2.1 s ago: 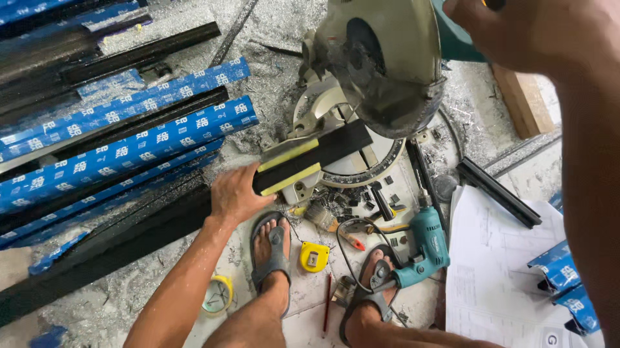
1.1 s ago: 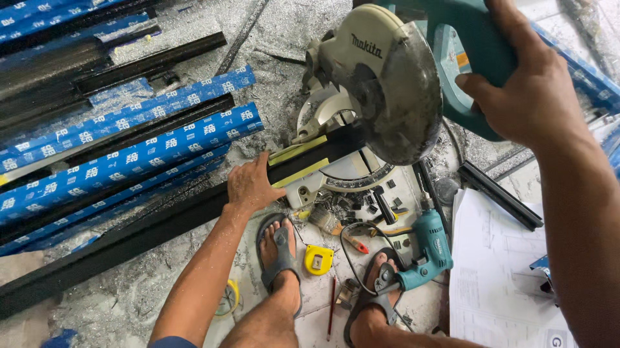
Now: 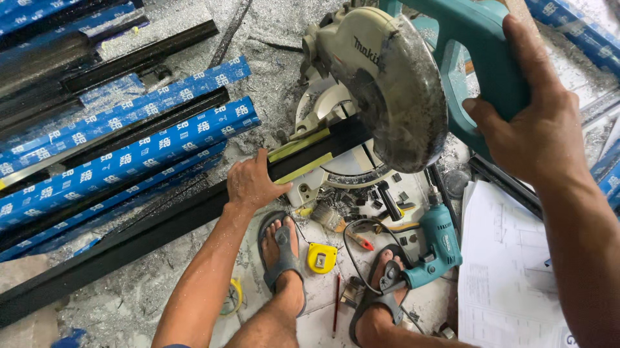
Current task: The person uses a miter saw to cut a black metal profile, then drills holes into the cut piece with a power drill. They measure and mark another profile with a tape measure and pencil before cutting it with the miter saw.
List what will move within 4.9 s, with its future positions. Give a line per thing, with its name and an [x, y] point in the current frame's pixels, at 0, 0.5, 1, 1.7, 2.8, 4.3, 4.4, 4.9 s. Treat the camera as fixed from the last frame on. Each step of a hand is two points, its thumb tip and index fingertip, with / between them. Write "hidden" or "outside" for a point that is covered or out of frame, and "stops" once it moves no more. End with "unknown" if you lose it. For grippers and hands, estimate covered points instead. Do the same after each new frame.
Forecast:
right hand: [473, 105]/[511, 18] [470, 105]/[512, 18] [469, 107]/[510, 23] [469, 110]/[511, 26] [467, 119]/[508, 40] [466, 127]/[504, 58] stops

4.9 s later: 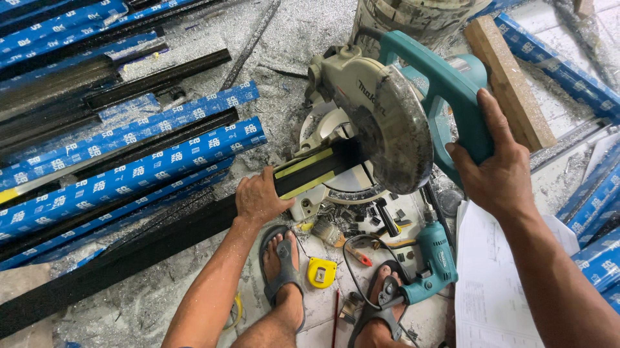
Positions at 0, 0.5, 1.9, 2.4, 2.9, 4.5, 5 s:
left hand: [295, 200]/[271, 172] [295, 200]/[271, 173] [283, 205]/[268, 173] [283, 205]/[268, 173] [283, 205]/[268, 173] [283, 206]/[268, 173] [291, 199]/[274, 174]
right hand: [454, 148]/[483, 91] [456, 129]/[487, 58] [455, 132]/[487, 64] [454, 136]/[486, 69] [454, 142]/[484, 81] [454, 129]/[489, 59] unknown

